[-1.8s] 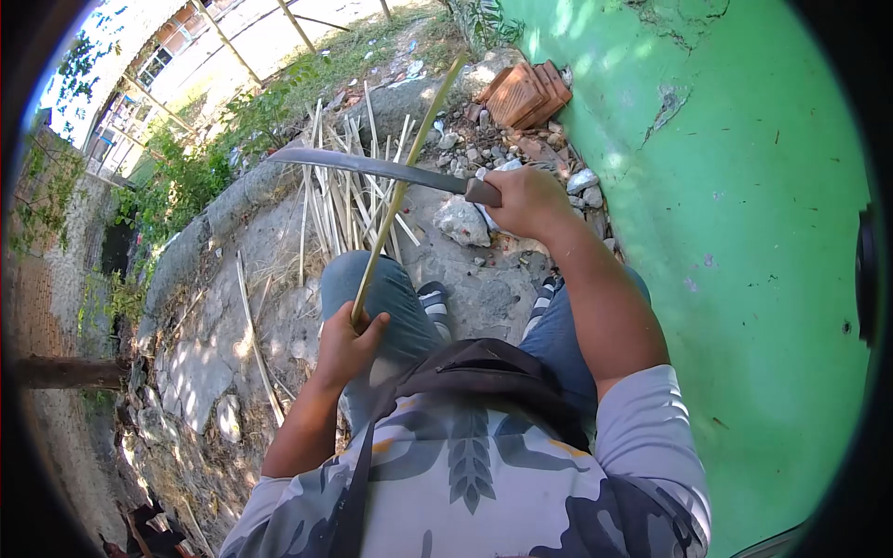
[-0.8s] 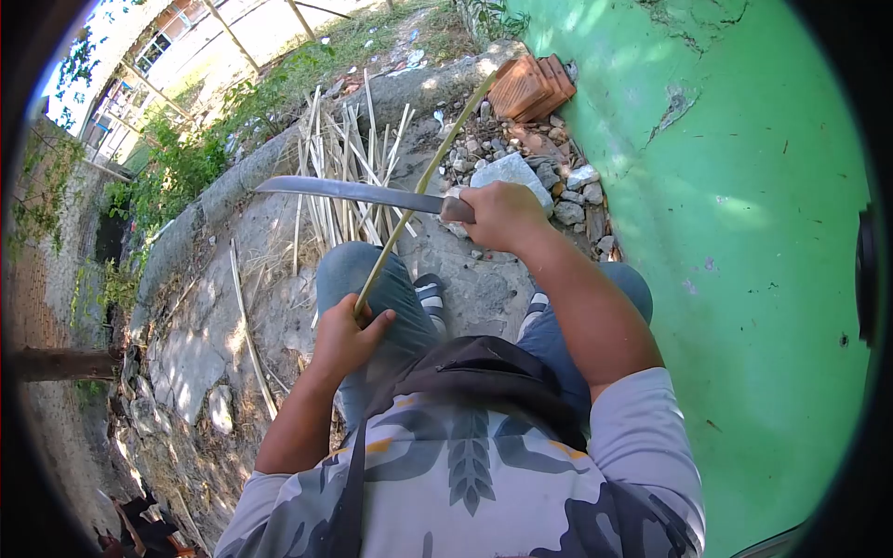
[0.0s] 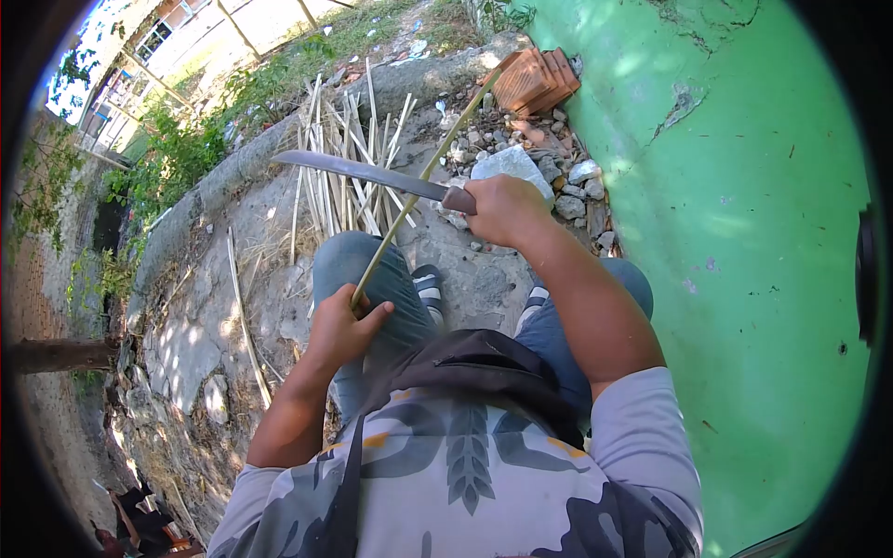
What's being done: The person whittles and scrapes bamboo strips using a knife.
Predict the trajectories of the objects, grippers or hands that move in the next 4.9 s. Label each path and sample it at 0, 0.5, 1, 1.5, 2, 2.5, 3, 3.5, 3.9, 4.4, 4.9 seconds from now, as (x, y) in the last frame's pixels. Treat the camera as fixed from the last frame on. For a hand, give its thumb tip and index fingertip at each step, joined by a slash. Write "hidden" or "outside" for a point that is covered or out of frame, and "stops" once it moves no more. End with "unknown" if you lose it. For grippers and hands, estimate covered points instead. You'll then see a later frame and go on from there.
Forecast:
long knife with wooden handle: (391, 179) (389, 204) (380, 207) (375, 209) (375, 206) (372, 196) (377, 193) (375, 211) (381, 190) (382, 186) (364, 228)
wide greenish bamboo strip: (407, 209) (412, 211) (407, 211) (405, 212) (396, 212) (392, 208) (398, 209) (393, 211) (391, 201) (385, 209) (387, 215)
left hand: (391, 309)/(362, 311) (393, 312)/(363, 311) (393, 310)/(363, 310) (387, 299)/(365, 308) (360, 286)/(362, 303) (356, 286)/(360, 303) (360, 283)/(361, 301) (359, 284)/(362, 303) (352, 282)/(361, 304) (365, 288)/(361, 305) (394, 304)/(370, 301)
right hand: (477, 216)/(475, 210) (474, 227)/(473, 220) (470, 224)/(470, 218) (473, 224)/(473, 216) (462, 219)/(467, 212) (461, 213)/(464, 210) (464, 218)/(466, 211) (468, 224)/(465, 215) (474, 204)/(477, 197) (475, 203)/(478, 192) (445, 238)/(457, 225)

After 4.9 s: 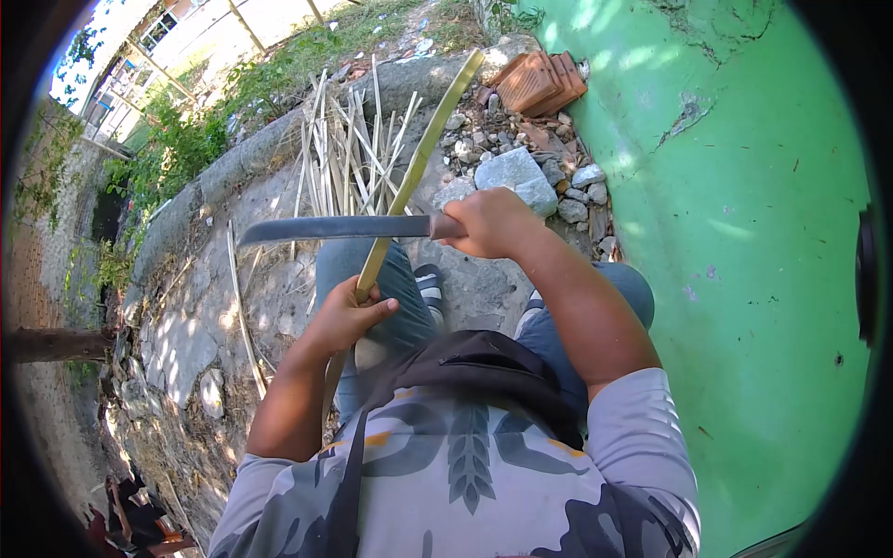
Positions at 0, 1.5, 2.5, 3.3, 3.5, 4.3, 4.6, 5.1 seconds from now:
long knife with wooden handle: (370, 226) (414, 153) (425, 134) (395, 153) (380, 176) (373, 199) (388, 164) (394, 159)
left hand: (398, 303)/(374, 300) (401, 309)/(378, 302) (389, 302)/(372, 302) (379, 304)/(357, 299) (381, 313)/(360, 301) stops
right hand: (451, 239)/(464, 226) (491, 207)/(494, 200) (489, 189)/(498, 180) (470, 200)/(477, 189) (470, 207)/(471, 194) (463, 208)/(464, 201) (471, 202)/(476, 196) (479, 200)/(480, 189)

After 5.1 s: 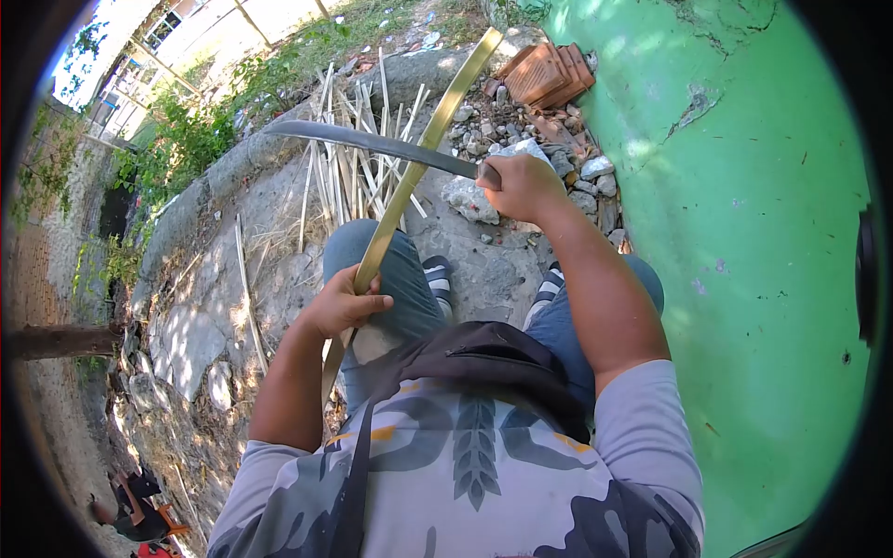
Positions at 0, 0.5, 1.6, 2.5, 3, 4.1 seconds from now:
long knife with wooden handle: (400, 149) (383, 169) (383, 188) (379, 188) (382, 205) (389, 174)
wide greenish bamboo strip: (396, 204) (381, 217) (394, 206) (397, 208) (406, 213) (407, 210)
left hand: (391, 300)/(375, 288) (385, 284)/(382, 279) (389, 270)/(371, 284) (385, 283)/(373, 284) stops
right hand: (486, 189)/(487, 179) (475, 190)/(485, 184) (464, 202)/(477, 197) (462, 210)/(469, 205) (464, 212)/(473, 207) (470, 203)/(481, 199)

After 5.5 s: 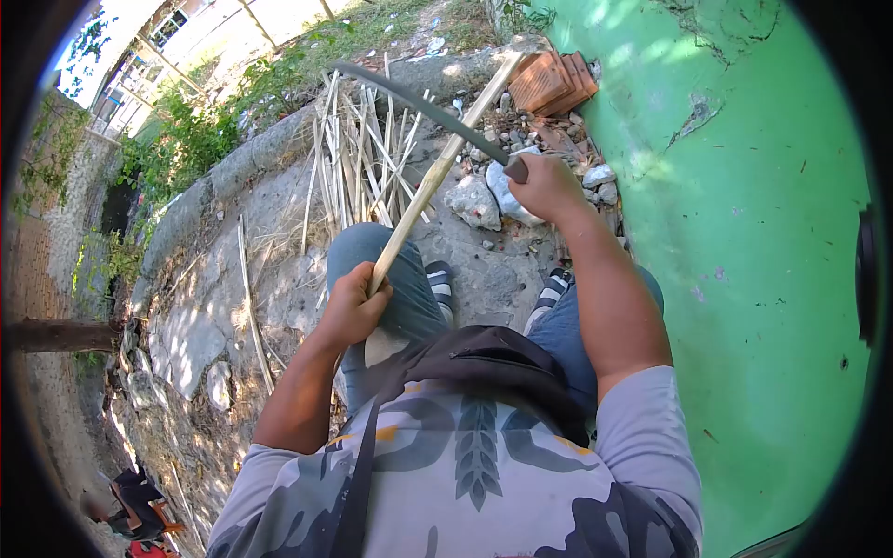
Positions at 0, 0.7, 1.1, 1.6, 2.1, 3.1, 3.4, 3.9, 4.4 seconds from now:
long knife with wooden handle: (444, 119) (607, 76) (624, 64) (619, 133) (608, 131) (602, 133) (595, 129) (584, 129) (576, 134)
wide greenish bamboo strip: (417, 205) (274, 209) (218, 288) (248, 333) stops
long pale bamboo strip: hidden hidden hidden hidden hidden (320, 261) (316, 258) (311, 231) (302, 218)
left hand: (389, 288)/(381, 289) (277, 298)/(278, 305) (223, 335)/(204, 332) (363, 325)/(348, 325) (360, 344)/(352, 343) (364, 336)/(353, 336) (349, 336)/(342, 336) (324, 337)/(316, 337) (304, 343)/(301, 336)
right hand: (511, 181)/(514, 172) (582, 137)/(595, 149) (611, 133)/(625, 141) (619, 189)/(631, 195) (610, 184)/(625, 192) (604, 182)/(621, 193) (599, 179)/(616, 189) (592, 181)/(609, 190) (590, 189)/(606, 195)

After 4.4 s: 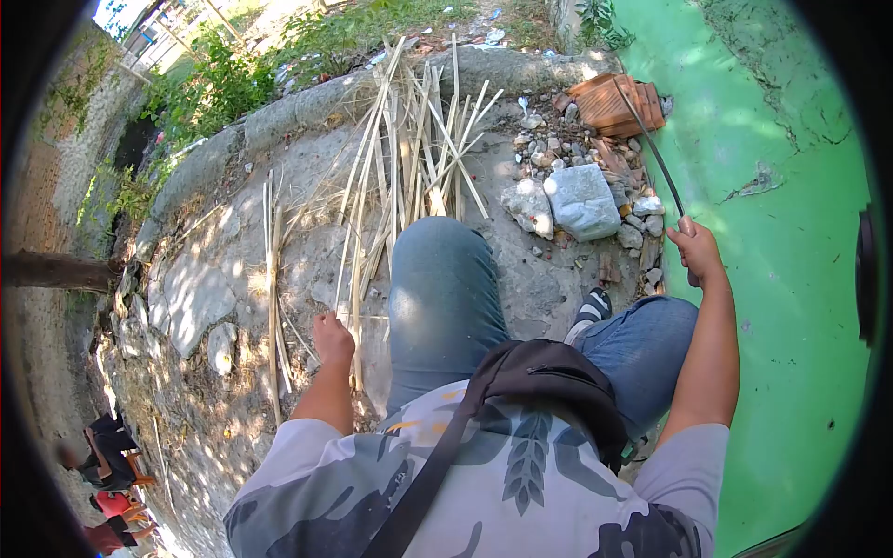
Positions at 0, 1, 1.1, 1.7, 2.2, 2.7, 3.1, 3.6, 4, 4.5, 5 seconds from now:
long knife with wooden handle: (666, 176) (507, 120) (481, 167) (493, 201) (505, 188) (500, 214) (495, 210) (561, 124) (622, 88) (731, 142) (715, 141)
long pale bamboo strip: (357, 188) (512, 90) (557, 99) (591, 143) (587, 151) (570, 147) (580, 150) (572, 168) (560, 154) (601, 174) (643, 198)
left hand: (338, 323)/(334, 315) (424, 243)/(433, 261) (451, 243)/(458, 261) (470, 282)/(470, 303) (465, 291)/(465, 314) (454, 293)/(456, 316) (457, 299)/(456, 321) (429, 326)/(428, 347) (410, 333)/(411, 353) (417, 342)/(415, 350) (479, 342)/(457, 301)
right hand: (667, 230)/(678, 238) (601, 200)/(610, 189) (581, 213)/(588, 202) (593, 228)/(600, 220) (600, 223)/(606, 213) (593, 230)/(604, 226) (589, 231)/(599, 228) (626, 202)/(635, 197) (656, 188)/(665, 185) (684, 176)/(679, 169) (670, 203)/(663, 188)

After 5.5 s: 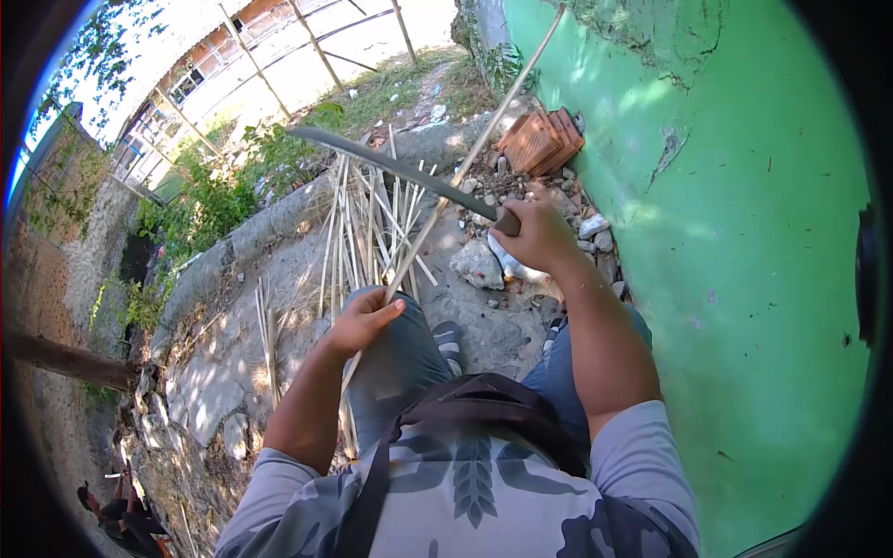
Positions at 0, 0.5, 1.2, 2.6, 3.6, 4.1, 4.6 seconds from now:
long knife with wooden handle: (419, 177) (403, 228) (427, 203) (416, 211) (401, 235) (389, 242) (402, 221)
long pale bamboo strip: (453, 184) (445, 211) (445, 222) (434, 220) (446, 214) (441, 211) (427, 209)
left hand: (403, 301)/(398, 315) (396, 298)/(391, 315) (397, 299)/(392, 318) (392, 297)/(390, 314) (377, 333)/(377, 350) (367, 347)/(368, 365) (366, 343)/(368, 360)
right hand: (494, 234)/(503, 222) (473, 256)/(477, 249) (492, 242)/(496, 235) (485, 248)/(489, 241) (488, 246)/(490, 236) (476, 254)/(479, 247) (486, 248)/(494, 238)

